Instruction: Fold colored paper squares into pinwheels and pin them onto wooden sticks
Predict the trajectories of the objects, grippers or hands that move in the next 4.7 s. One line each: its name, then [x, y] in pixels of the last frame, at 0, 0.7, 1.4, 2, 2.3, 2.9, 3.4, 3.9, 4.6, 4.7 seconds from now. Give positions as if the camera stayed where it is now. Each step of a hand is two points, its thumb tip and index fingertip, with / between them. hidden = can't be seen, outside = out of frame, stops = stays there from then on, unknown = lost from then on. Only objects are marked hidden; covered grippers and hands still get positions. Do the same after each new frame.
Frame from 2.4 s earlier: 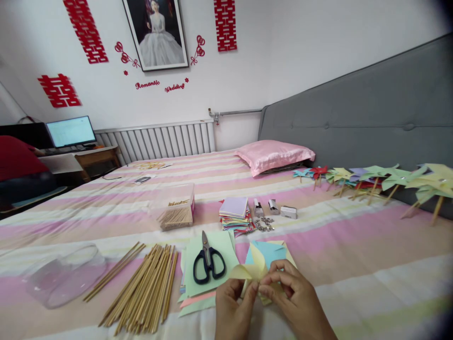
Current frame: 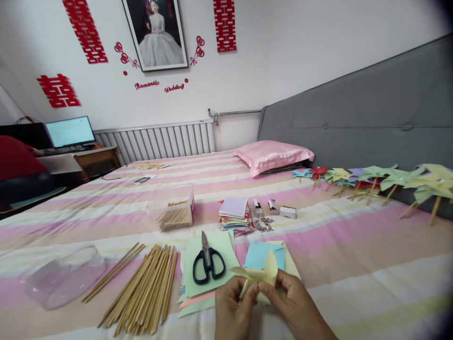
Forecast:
yellow paper pinwheel: [260, 276] [261, 276] [262, 279] [268, 271] [266, 272] [267, 273] [285, 281] [290, 284] stops
wooden stick: hidden hidden hidden hidden hidden hidden [253, 269] [267, 281] [272, 286] [271, 286]
left hand: [257, 283]/[255, 298] [259, 284]/[261, 294] [261, 284]/[261, 295] [217, 265]/[217, 264] [158, 275]/[159, 275] [161, 274]/[163, 277] [251, 275]/[256, 280] [267, 287]/[270, 293] [269, 298]/[273, 296] [268, 297]/[272, 295]
right hand: [259, 281]/[251, 275] [259, 282]/[252, 277] [259, 285]/[253, 280] [267, 272]/[260, 265] [266, 273]/[259, 267] [267, 272]/[259, 267] [289, 270]/[287, 274] [291, 281]/[291, 284] [293, 282]/[293, 282] [294, 285]/[293, 282]

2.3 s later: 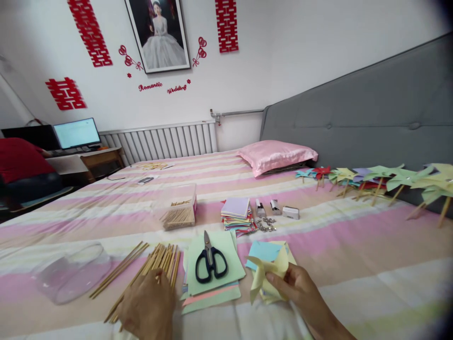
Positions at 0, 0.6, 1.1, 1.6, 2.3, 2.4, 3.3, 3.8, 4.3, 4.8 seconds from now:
yellow paper pinwheel: [268, 271] [268, 272] [287, 280] [291, 282] [294, 285] stops
wooden stick: hidden hidden [255, 267] [268, 279] [273, 285] [273, 285] [273, 286] [272, 287] [274, 289] [275, 289]
left hand: [161, 272]/[163, 273] [164, 271]/[166, 274] [253, 274]/[257, 278] [268, 285]/[272, 292] [270, 297]/[274, 294] [269, 296]/[273, 294] [270, 293]/[273, 294] [268, 293]/[271, 297] [270, 296]/[272, 299] [272, 294]/[275, 301]
right hand: [268, 272]/[260, 266] [268, 271]/[261, 266] [290, 269]/[289, 273] [292, 279]/[292, 282] [294, 280]/[294, 281] [295, 283]/[294, 281] [295, 286]/[296, 282] [295, 286]/[295, 283] [297, 284]/[294, 282] [295, 279]/[292, 276]

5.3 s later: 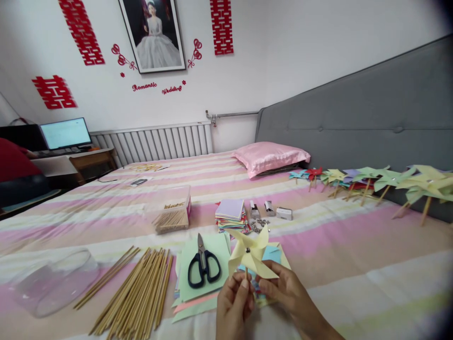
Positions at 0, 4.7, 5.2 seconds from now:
yellow paper pinwheel: [249, 253] [270, 229] [274, 230]
wooden stick: [247, 280] [267, 261] [269, 263]
small silver thumbtack: [248, 249] [269, 229] [273, 229]
right hand: [261, 283]/[254, 268] [266, 257]/[262, 268] [266, 258]/[262, 272]

